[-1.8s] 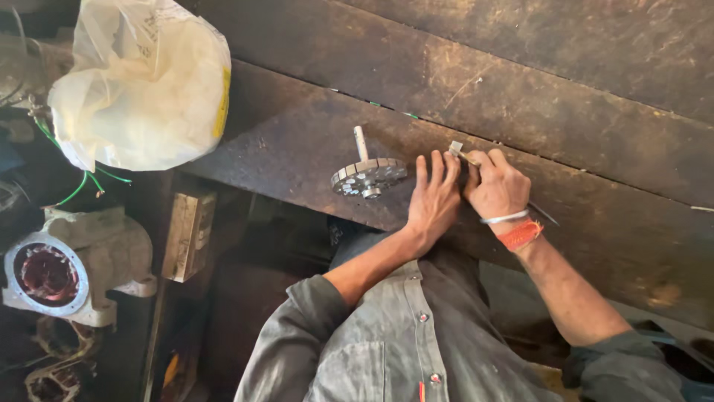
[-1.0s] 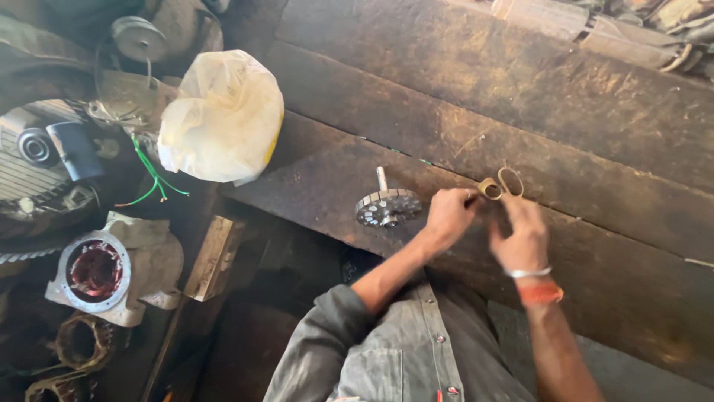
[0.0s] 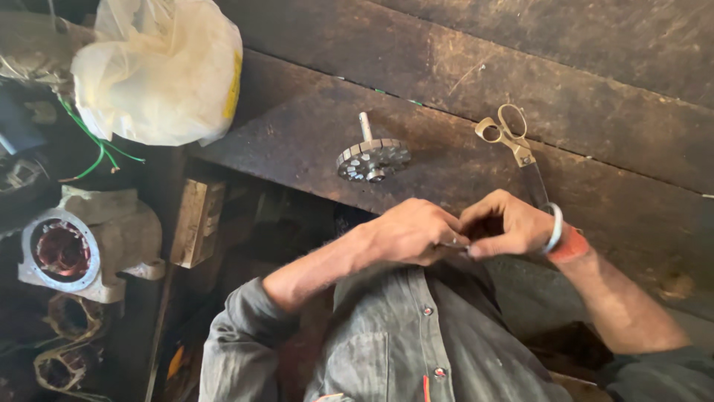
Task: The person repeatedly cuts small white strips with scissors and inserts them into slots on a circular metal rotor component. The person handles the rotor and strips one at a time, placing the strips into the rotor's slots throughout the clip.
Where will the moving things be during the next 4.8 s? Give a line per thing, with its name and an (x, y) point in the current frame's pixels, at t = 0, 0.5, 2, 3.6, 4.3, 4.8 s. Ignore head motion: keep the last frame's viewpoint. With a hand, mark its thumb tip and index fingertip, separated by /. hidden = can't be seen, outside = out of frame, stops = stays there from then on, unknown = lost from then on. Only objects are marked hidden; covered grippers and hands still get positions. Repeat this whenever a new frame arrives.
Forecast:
slotted metal rotor with shaft: (373, 159) (381, 155) (380, 153) (405, 190) (392, 159) (389, 151)
small white strip: (465, 248) (432, 171) hidden hidden hidden hidden
left hand: (445, 254)/(469, 249) (391, 146)/(386, 133) (360, 150)/(372, 143) (401, 208)/(398, 186) (304, 127)/(288, 122) (154, 57)/(147, 36)
right hand: (475, 256)/(461, 241) (432, 175)/(435, 170) (374, 168)/(383, 155) (426, 204)/(427, 191) (414, 152)/(411, 142) (421, 154)/(423, 127)

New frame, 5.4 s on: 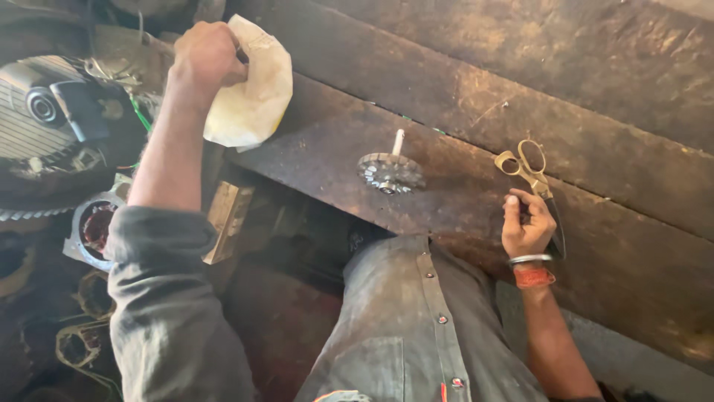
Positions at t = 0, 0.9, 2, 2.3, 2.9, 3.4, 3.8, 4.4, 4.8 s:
brass-handled scissors: (538, 184) (538, 184) (564, 175) (537, 180) (518, 180) (505, 178) (519, 166) (527, 161) (528, 163)
small white strip: hidden (208, 43) (477, 233) (485, 188) (486, 172) (484, 174) (495, 162) stops
left hand: (242, 74)/(237, 54) (194, 33)/(194, 33) (469, 235)/(474, 225) (472, 203)/(486, 194) (486, 214)/(483, 180) (489, 221)/(480, 186) (494, 216)/(490, 183) (488, 195)/(497, 168) (491, 177)/(492, 163)
right hand: (513, 198)/(513, 193) (510, 197)/(512, 191) (543, 178)/(547, 177) (520, 179)/(527, 178) (503, 182)/(508, 174) (507, 186)/(503, 173) (512, 163)/(509, 158) (519, 161)/(522, 151) (519, 161)/(521, 149)

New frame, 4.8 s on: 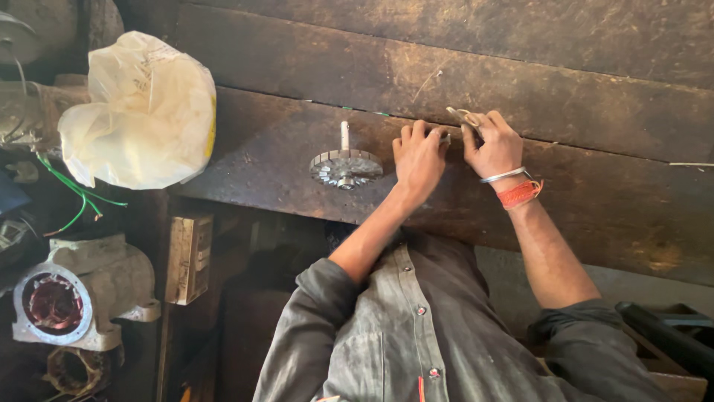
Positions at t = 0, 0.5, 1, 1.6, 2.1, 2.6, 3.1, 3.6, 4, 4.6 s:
brass-handled scissors: (474, 126) (475, 127) (480, 125) (467, 143) (455, 140) (486, 125) (485, 141) stops
small white strip: (445, 136) (448, 137) (440, 129) (440, 135) (437, 139) (439, 164) (440, 194) (447, 260) (405, 181) (348, 172)
left hand: (444, 147)/(442, 133) (441, 141)/(436, 130) (437, 143)/(441, 131) (452, 183)/(437, 145) (453, 191)/(437, 148) (444, 135)/(437, 126) (438, 191)/(436, 173) (436, 264)/(452, 256) (346, 157)/(336, 131) (321, 160)/(346, 161)
right hand: (466, 126)/(466, 114) (465, 126)/(467, 114) (467, 123)/(473, 116) (454, 148)/(460, 141) (454, 143)/(453, 139) (479, 130)/(483, 116) (443, 206)/(436, 179) (461, 261)/(451, 249) (403, 190)/(408, 180) (353, 175)/(354, 167)

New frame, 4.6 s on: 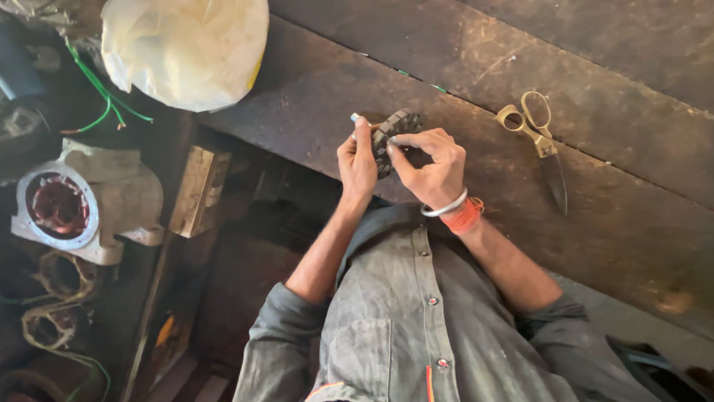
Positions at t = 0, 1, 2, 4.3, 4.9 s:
slotted metal rotor with shaft: (394, 138) (397, 136) (402, 167) (389, 143) (389, 143)
left hand: (361, 123)/(385, 130) (368, 121)/(388, 127) (409, 187)/(403, 152) outside (375, 134)/(378, 108)
right hand: (396, 147)/(400, 138) (390, 151)/(406, 133) (424, 169)/(427, 149) (471, 148)/(474, 142) (532, 146)/(557, 132)

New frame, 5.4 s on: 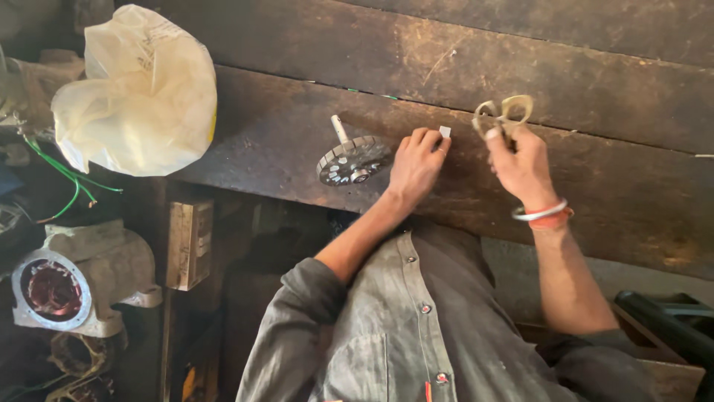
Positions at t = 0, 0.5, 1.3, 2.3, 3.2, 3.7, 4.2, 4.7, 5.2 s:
brass-handled scissors: (504, 131) (479, 134) (470, 127) (484, 132) (470, 136) (466, 123) (507, 113) stops
small white strip: (445, 132) (454, 128) (446, 131) (448, 126) (452, 126) (451, 126) (450, 154) (449, 191) (452, 262)
left hand: (439, 156)/(446, 138) (462, 188)/(445, 138) (460, 191)/(450, 143) (447, 160)/(448, 132) (465, 182)/(450, 137) (463, 178)/(447, 145) (457, 126)/(451, 122) (444, 190)/(446, 178) (444, 266)/(459, 260)
right hand: (494, 131)/(494, 131) (469, 139)/(474, 133) (468, 137)/(473, 130) (471, 135)/(478, 123) (467, 142)/(470, 136) (471, 126)/(470, 121) (500, 120)/(508, 96) (450, 203)/(452, 176) (460, 260)/(453, 248)

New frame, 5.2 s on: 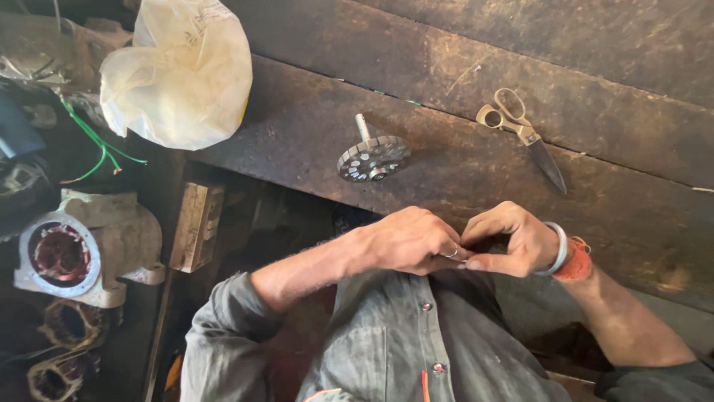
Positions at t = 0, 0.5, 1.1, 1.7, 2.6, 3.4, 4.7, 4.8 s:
slotted metal rotor with shaft: (373, 157) (380, 155) (378, 152) (377, 148) (380, 150) (391, 186) (372, 156) (372, 156)
small white strip: (463, 264) (407, 161) (377, 153) (377, 153) (378, 153) hidden hidden hidden
left hand: (455, 267)/(470, 262) (382, 143)/(380, 136) (351, 147)/(371, 139) (354, 147)/(369, 141) (355, 145)/(370, 139) (399, 195)/(391, 171) (194, 47)/(170, 18) (195, 47)/(166, 9)
right hand: (470, 262)/(464, 250) (407, 168)/(412, 160) (379, 159)/(383, 150) (376, 159)/(377, 151) (382, 159)/(383, 149) (414, 175)/(414, 161) (452, 150)/(451, 139) (482, 158)/(476, 151)

